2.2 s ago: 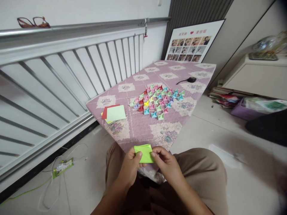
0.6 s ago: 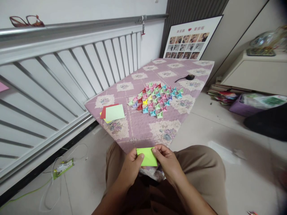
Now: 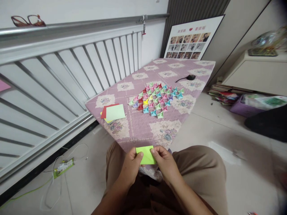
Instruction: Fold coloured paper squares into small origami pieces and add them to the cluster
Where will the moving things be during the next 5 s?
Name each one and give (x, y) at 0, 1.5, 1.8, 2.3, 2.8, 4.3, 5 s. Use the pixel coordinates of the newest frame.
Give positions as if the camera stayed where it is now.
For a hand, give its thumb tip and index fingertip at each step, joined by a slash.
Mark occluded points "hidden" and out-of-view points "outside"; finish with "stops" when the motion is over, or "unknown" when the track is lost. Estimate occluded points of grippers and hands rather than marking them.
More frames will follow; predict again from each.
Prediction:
lime green folded paper: (146, 155) (141, 151) (139, 151) (144, 156) (144, 156) (147, 150) (147, 140)
left hand: (143, 152)/(145, 151) (137, 148)/(139, 146) (136, 147)/(138, 145) (141, 153)/(142, 153) (140, 149)/(138, 154) (144, 152)/(144, 152) (140, 141)/(141, 142)
right hand: (151, 148)/(152, 154) (149, 154)/(152, 161) (149, 156)/(152, 162) (142, 157)/(139, 154) (142, 159)/(140, 154) (145, 151)/(145, 151) (152, 143)/(153, 140)

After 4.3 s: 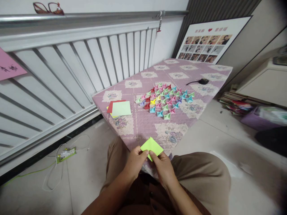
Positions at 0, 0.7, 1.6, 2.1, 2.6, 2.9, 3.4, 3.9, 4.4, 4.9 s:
lime green folded paper: (152, 149) (152, 140) stops
left hand: (149, 150)/(148, 151) (145, 139)/(145, 141) (148, 138)/(147, 133) (149, 138)/(149, 134) (148, 138)/(148, 134) (148, 138)/(148, 136) (145, 137)/(146, 138) stops
right hand: (150, 150)/(149, 149) (158, 143)/(158, 140) (153, 140)/(155, 134) (153, 139)/(155, 133) (153, 139)/(154, 132) (154, 139)/(154, 135) (154, 139)/(154, 139) (156, 141)/(154, 141) stops

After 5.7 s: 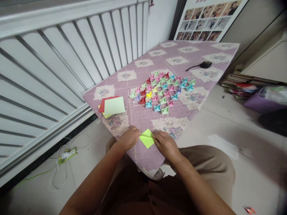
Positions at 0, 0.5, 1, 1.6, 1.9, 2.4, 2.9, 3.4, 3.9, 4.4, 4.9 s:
left hand: (139, 135)/(138, 138) (138, 138)/(138, 138) (142, 142)/(145, 139) (141, 144)/(144, 141) (142, 145)/(146, 142) (142, 146)/(146, 142) (143, 146)/(146, 142) (142, 144)/(145, 140) (137, 142)/(140, 137) (146, 147)/(148, 139) (149, 159)/(150, 144)
right hand: (154, 138)/(153, 139) (153, 140)/(151, 141) (153, 141)/(153, 143) (153, 141)/(152, 143) (153, 142)/(152, 143) (153, 142)/(152, 143) (154, 145)/(149, 141) (150, 146)/(144, 141) (149, 146)/(145, 141) (149, 146)/(144, 140) (158, 149)/(152, 143)

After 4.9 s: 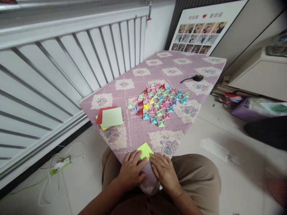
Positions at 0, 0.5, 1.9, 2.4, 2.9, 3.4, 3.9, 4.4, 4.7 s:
right hand: (154, 164)/(149, 159) (147, 150)/(147, 144) (148, 148)/(148, 151) (148, 151)/(148, 152) (148, 155)/(146, 155) (148, 158)/(145, 155) (150, 160)/(146, 157) (144, 167)/(141, 157) (153, 167)/(149, 157)

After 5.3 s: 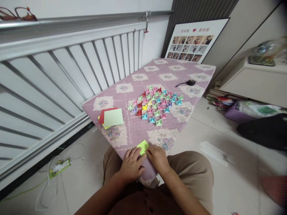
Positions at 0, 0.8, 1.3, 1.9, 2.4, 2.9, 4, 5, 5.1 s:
left hand: (144, 169)/(145, 155) (139, 151)/(139, 146) (140, 149)/(138, 143) (139, 149)/(139, 148) (139, 144)/(139, 144) (139, 151)/(139, 152) (138, 150)/(137, 152) stops
right hand: (148, 150)/(148, 153) (148, 150)/(148, 151) (148, 151)/(149, 152) (148, 150)/(147, 138) (147, 144)/(147, 145) (147, 150)/(147, 151) (148, 149)/(150, 151) (148, 146)/(151, 150) (148, 146)/(151, 150)

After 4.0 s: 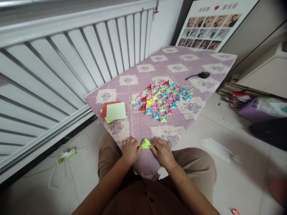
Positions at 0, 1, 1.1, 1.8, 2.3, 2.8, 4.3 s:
left hand: (141, 146)/(139, 148) (141, 145)/(138, 147) (141, 145)/(138, 147) (141, 145)/(139, 146) (145, 149)/(147, 148) (145, 149)/(147, 146) (140, 148)/(143, 145)
right hand: (151, 145)/(153, 148) (151, 143)/(154, 147) (151, 143)/(154, 147) (150, 143)/(154, 147) (151, 143)/(154, 147) (151, 143)/(154, 147) (147, 154)/(143, 147)

